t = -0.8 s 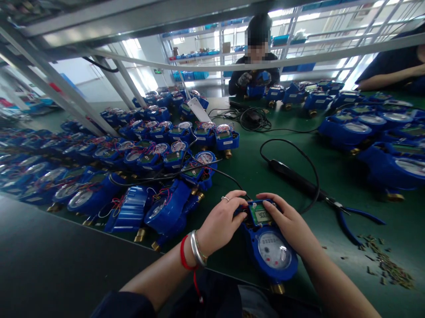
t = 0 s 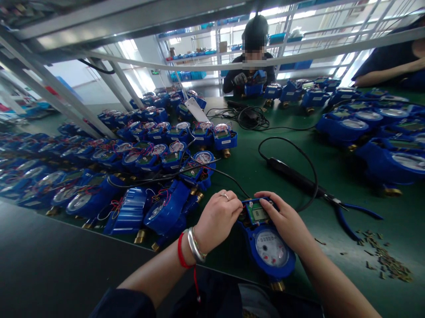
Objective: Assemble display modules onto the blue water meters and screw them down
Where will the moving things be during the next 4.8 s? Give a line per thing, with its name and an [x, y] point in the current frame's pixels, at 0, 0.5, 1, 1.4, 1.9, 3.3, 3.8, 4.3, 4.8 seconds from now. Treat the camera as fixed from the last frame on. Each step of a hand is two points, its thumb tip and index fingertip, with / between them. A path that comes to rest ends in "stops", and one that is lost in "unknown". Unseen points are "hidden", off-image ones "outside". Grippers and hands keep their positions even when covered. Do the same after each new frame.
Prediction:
left hand: [243, 208]/[243, 213] [247, 206]/[245, 211] [243, 203]/[247, 202] [247, 207]/[253, 200] [243, 204]/[247, 207] [248, 217]/[249, 210] [239, 217]/[244, 211] [240, 223]/[249, 213] [242, 227]/[249, 213]

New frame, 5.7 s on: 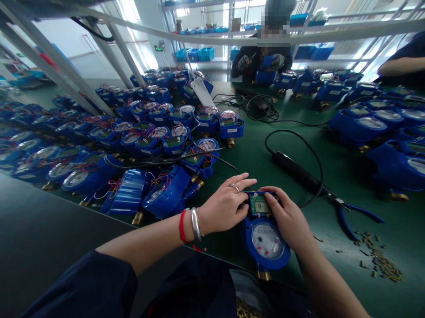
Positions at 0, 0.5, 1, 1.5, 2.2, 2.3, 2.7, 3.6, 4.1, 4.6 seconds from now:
left hand: [248, 205]/[249, 205] [250, 205]/[250, 204] [243, 214]/[252, 207] [239, 224]/[252, 214] [240, 210]/[249, 203] [240, 211]/[249, 203] [249, 216]/[252, 206] [250, 201]/[250, 186] [242, 200]/[250, 193] [248, 203]/[249, 202]
right hand: [267, 193]/[260, 192] [268, 194]/[261, 192] [270, 194]/[262, 192] [269, 194]/[262, 192] [270, 193]/[262, 192] [270, 193]/[262, 192] [269, 193]/[262, 192] [289, 197]/[273, 187] [282, 203]/[272, 194] [280, 202]/[272, 194]

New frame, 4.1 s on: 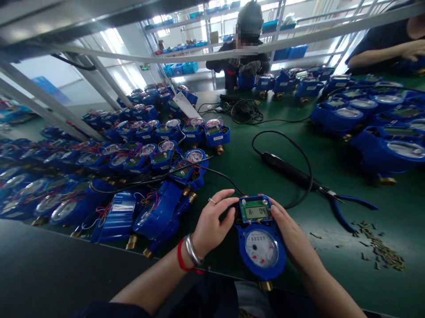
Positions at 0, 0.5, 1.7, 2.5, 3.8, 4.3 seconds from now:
left hand: [232, 209]/[239, 201] [237, 211]/[239, 210] [237, 213]/[245, 209] [233, 212]/[242, 210] [234, 235]/[240, 225] [246, 244]/[241, 228]

